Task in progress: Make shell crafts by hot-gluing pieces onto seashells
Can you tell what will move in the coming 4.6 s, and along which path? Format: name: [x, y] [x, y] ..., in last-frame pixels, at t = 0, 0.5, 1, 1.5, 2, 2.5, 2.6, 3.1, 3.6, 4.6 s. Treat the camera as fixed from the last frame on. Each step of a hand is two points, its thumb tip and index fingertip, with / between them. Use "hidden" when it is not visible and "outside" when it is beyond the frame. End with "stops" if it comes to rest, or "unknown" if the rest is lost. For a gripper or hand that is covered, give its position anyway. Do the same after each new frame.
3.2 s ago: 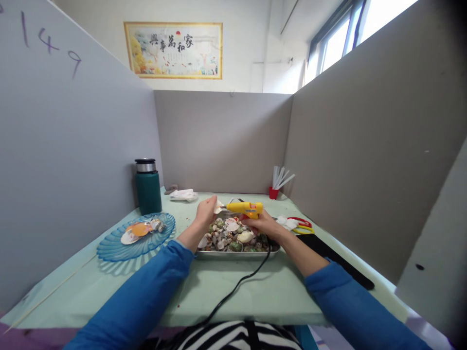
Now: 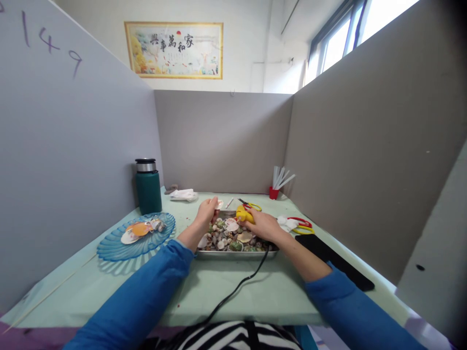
yellow hot glue gun: [245, 216] [238, 223] [231, 226] [244, 223] hidden hidden hidden [246, 228] stops
white scallop shell: [219, 205] [217, 204] [214, 203] [215, 203] [213, 202] [214, 202] [213, 202] [214, 203] [224, 208] [227, 211]
left hand: [219, 198]/[217, 206] [222, 203]/[220, 206] [219, 201]/[218, 202] [220, 201]/[218, 203] [218, 200]/[216, 202] [218, 200]/[216, 202] [218, 200]/[216, 202] [218, 201]/[217, 202] [231, 206]/[230, 207] [232, 205]/[231, 209]
right hand: [243, 222]/[248, 215] [241, 223]/[243, 217] [231, 231]/[231, 217] [250, 231]/[250, 221] [228, 225]/[225, 221] [229, 229]/[220, 230] [230, 230]/[224, 231] [237, 212]/[236, 215] [235, 205]/[237, 207] [234, 207]/[236, 215]

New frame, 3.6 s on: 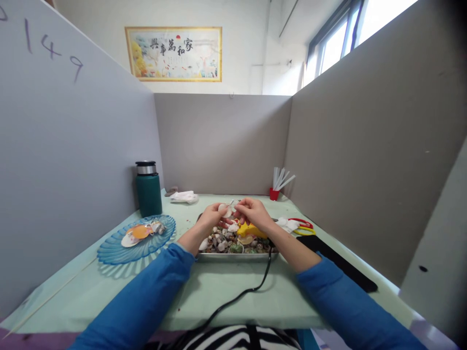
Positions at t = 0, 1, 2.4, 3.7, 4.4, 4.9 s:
right hand: [236, 207]/[238, 209] [235, 208]/[236, 217] [233, 209]/[238, 217] [232, 236]/[231, 235] [230, 239]/[228, 238] [230, 232]/[226, 235]

